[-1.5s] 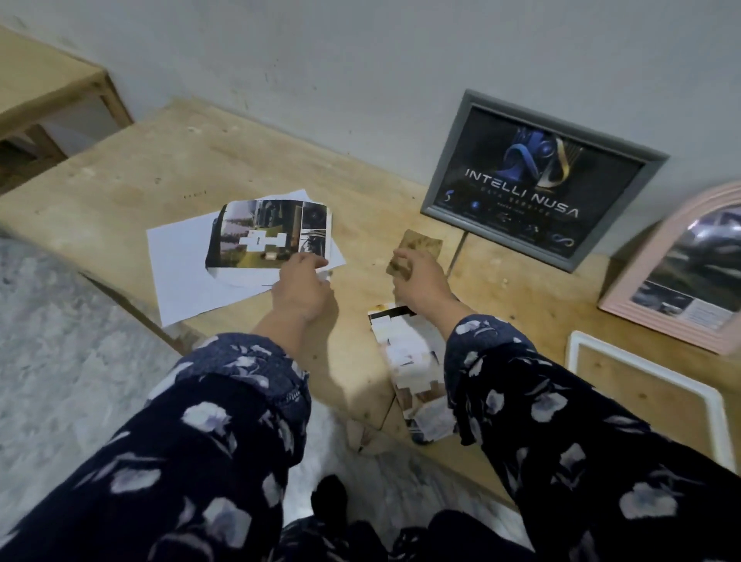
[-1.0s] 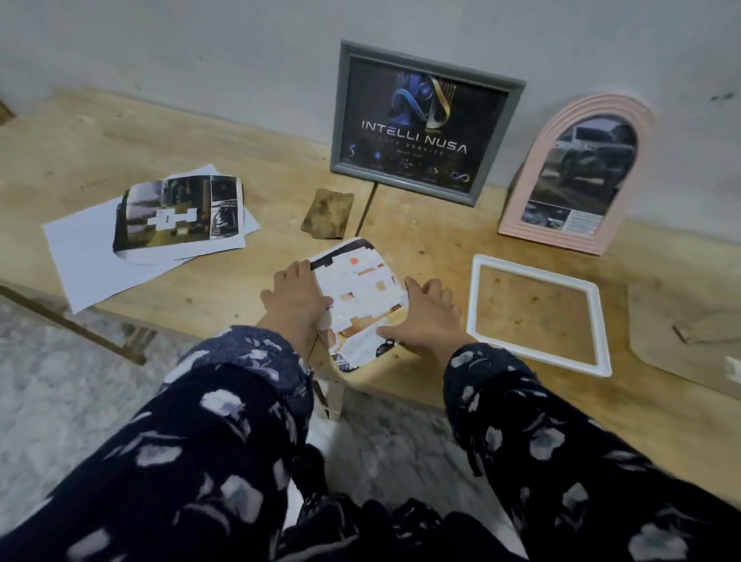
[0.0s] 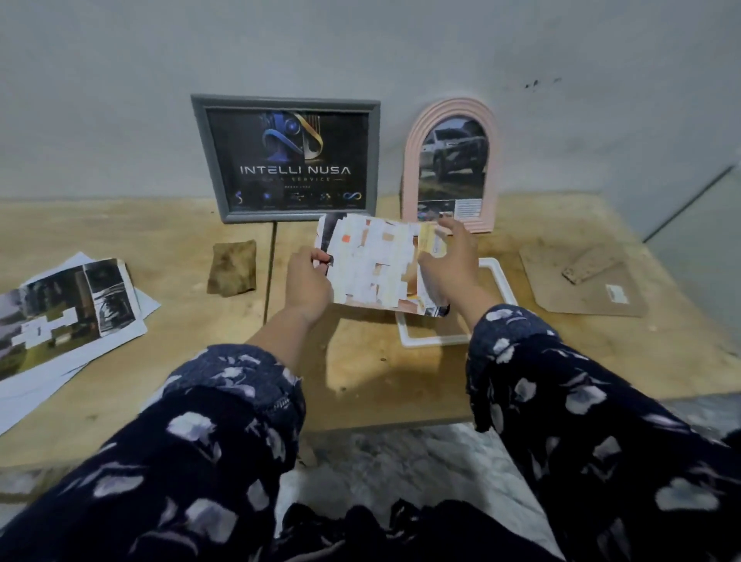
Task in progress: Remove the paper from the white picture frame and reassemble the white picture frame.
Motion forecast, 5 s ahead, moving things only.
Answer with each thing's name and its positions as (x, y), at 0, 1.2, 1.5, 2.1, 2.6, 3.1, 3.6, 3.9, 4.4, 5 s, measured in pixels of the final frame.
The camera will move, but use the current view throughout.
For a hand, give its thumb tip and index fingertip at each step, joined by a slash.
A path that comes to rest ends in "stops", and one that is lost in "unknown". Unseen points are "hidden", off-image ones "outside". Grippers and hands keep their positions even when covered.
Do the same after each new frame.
printed car picture paper with white patches on its back: (381, 263) (457, 299) (467, 298) (462, 295) (462, 295) hidden hidden hidden hidden hidden
brown frame backing board with stand: (581, 279) (581, 279) (581, 279) (581, 277) (543, 269) (453, 285) (453, 293) (451, 297) stops
left hand: (314, 266)/(325, 259) (426, 325)/(407, 302) (458, 297)/(444, 274) (567, 300)/(541, 278) (513, 293)/(489, 264) (429, 315)/(397, 291) (430, 322)/(400, 294) (430, 322)/(397, 300) (433, 322)/(399, 294) (437, 328)/(414, 278)
right hand: (426, 253)/(437, 219) (485, 312)/(483, 283) (529, 288)/(529, 268) (640, 312)/(639, 291) (606, 302)/(604, 284) (518, 312)/(516, 287) (516, 321)/(519, 296) (514, 319)/(516, 296) (517, 318)/(527, 314) (515, 326)/(502, 261)

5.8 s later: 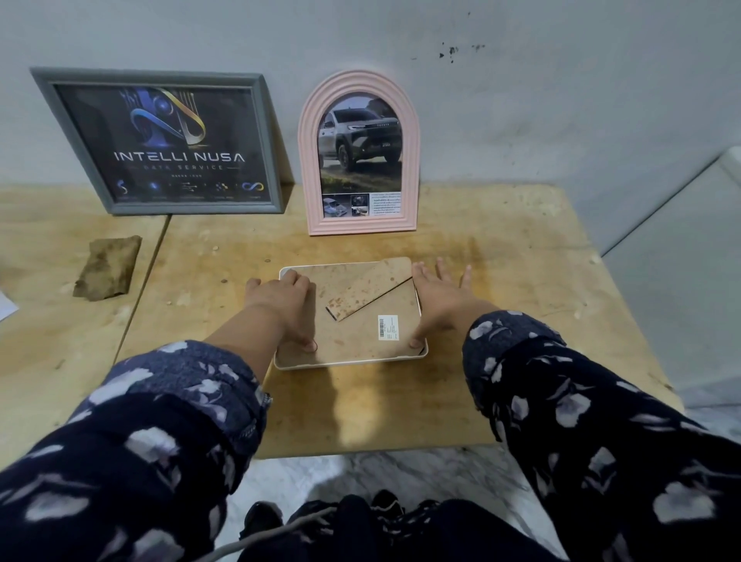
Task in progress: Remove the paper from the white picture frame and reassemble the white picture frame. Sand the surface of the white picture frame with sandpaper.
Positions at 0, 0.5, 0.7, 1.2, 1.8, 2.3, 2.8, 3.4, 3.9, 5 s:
white picture frame: (351, 314) (351, 314) (351, 314) (351, 314) (351, 314) (351, 314) (349, 314) (323, 266) (258, 259) (201, 322)
printed car picture paper with white patches on its back: hidden hidden hidden hidden hidden hidden hidden hidden (290, 249) (275, 304)
brown frame backing board with stand: (351, 313) (352, 314) (355, 315) (354, 314) (355, 314) (353, 313) (349, 313) (329, 263) (267, 302) hidden
left hand: (317, 347)/(304, 284) (317, 347)/(306, 282) (313, 350)/(337, 283) (309, 352)/(330, 276) (313, 350)/(329, 286) (312, 348)/(330, 281) (310, 345)/(262, 286) (279, 267)/(256, 264) (186, 213)/(261, 238) (128, 311)/(95, 289)
right hand: (410, 344)/(417, 261) (413, 346)/(411, 253) (410, 344)/(404, 248) (409, 342)/(406, 282) (409, 348)/(388, 273) (404, 343)/(382, 280) (413, 347)/(429, 287) (406, 292)/(404, 260) (356, 287)/(327, 265) (226, 334)/(231, 340)

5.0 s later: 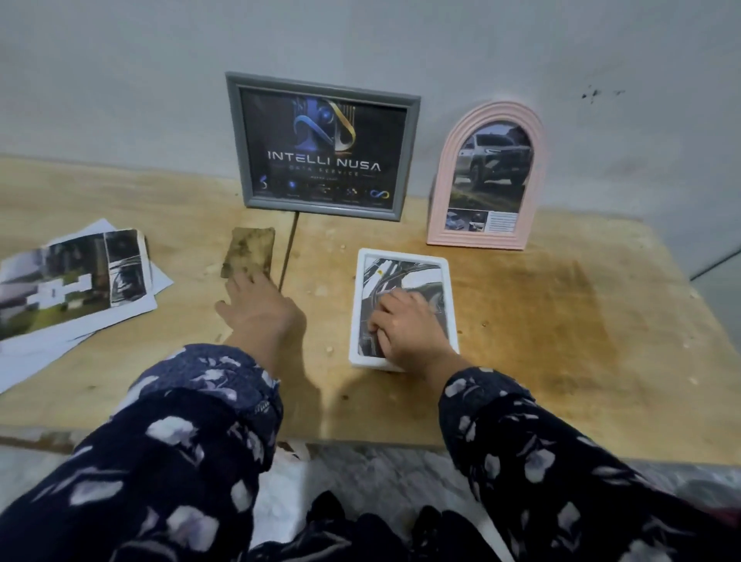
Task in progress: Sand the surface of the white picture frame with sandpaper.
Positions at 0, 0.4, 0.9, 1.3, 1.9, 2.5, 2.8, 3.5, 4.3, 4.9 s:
white picture frame: (403, 309) (371, 286) (371, 286) (371, 286) (394, 302) (405, 312) (401, 313) (402, 310) stops
printed car picture paper with white patches on its back: (403, 304) (407, 280) (407, 280) (407, 280) (394, 325) (406, 299) (401, 304) (392, 313) (401, 310) (399, 308)
brown piece of sandpaper: (249, 251) (249, 251) (238, 252) (336, 248) (388, 261) (377, 310) (380, 335) (394, 288) (420, 251) (417, 322)
left hand: (285, 296)/(253, 272) (256, 323)/(212, 286) (256, 321)/(212, 285) (260, 320)/(229, 275) (384, 358)/(353, 299) (384, 358)/(353, 299) stops
right hand: (383, 325)/(380, 332) (283, 267)/(280, 264) (250, 255)/(252, 257) (339, 215)/(344, 214) (394, 289)/(373, 247) (382, 343)/(363, 300) (391, 343)/(371, 335) (412, 308)/(388, 277) (438, 265)/(416, 245) (426, 332)/(412, 310)

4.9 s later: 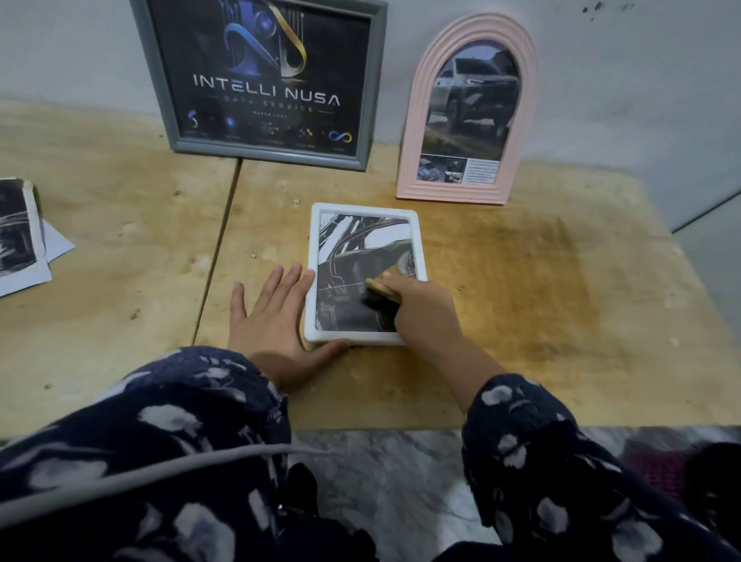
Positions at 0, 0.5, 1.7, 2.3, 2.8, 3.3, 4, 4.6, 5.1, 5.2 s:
white picture frame: (366, 275) (371, 272) (379, 281) (371, 281) (358, 269) (354, 254) (377, 250) (370, 263) (4, 160) outside
printed car picture paper with white patches on its back: (364, 272) (375, 267) (391, 291) (372, 294) (333, 261) (323, 236) (386, 226) (373, 249) outside outside
brown piece of sandpaper: (383, 289) (438, 247) (427, 315) (384, 330) (360, 312) (346, 197) (409, 205) (432, 270) (208, 237) (155, 236)
left hand: (350, 332)/(311, 263) (349, 331)/(309, 263) (352, 337)/(311, 266) (344, 326)/(312, 267) (304, 283)/(316, 266) (324, 274)/(312, 235) (318, 276)/(309, 241) (310, 248)/(310, 241) outside outside
right hand: (394, 300)/(377, 274) (463, 250)/(436, 225) (443, 334)/(426, 316) (396, 338)/(383, 316) (365, 296)/(344, 298) (349, 180)/(340, 183) (415, 204)/(407, 211) (437, 244)/(429, 235) (177, 205)/(164, 182) (135, 213)/(118, 196)

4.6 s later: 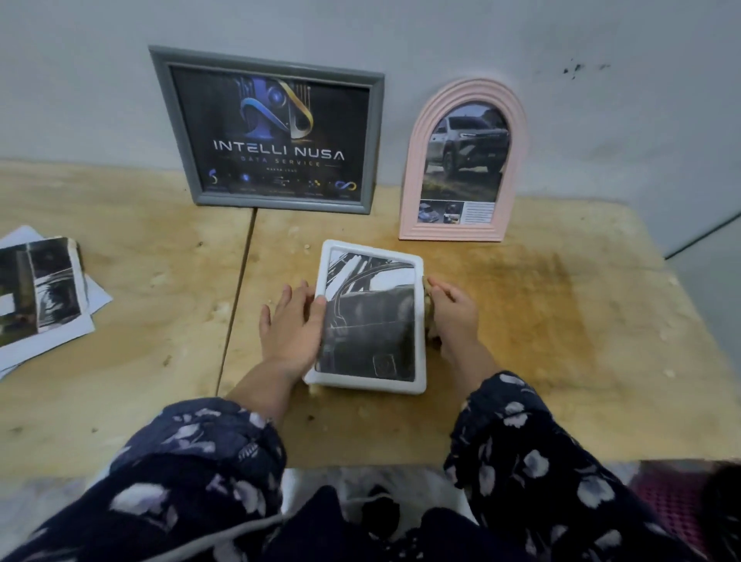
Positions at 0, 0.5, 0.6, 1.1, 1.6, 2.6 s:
white picture frame: (369, 316) (97, 248) (22, 254) outside (90, 217) (598, 222)
printed car picture paper with white patches on its back: (369, 316) (97, 248) (22, 254) outside (90, 217) (598, 222)
brown piece of sandpaper: (430, 311) (226, 291) (179, 290) (157, 237) hidden hidden
left hand: (317, 295)/(316, 286) outside/(4, 251) outside outside outside/(8, 206) (548, 182)/(574, 211)
right hand: (434, 287)/(426, 277) (198, 265)/(187, 244) (162, 272)/(147, 256) (156, 261)/(135, 236) (161, 197)/(138, 200) (665, 252)/(663, 221)

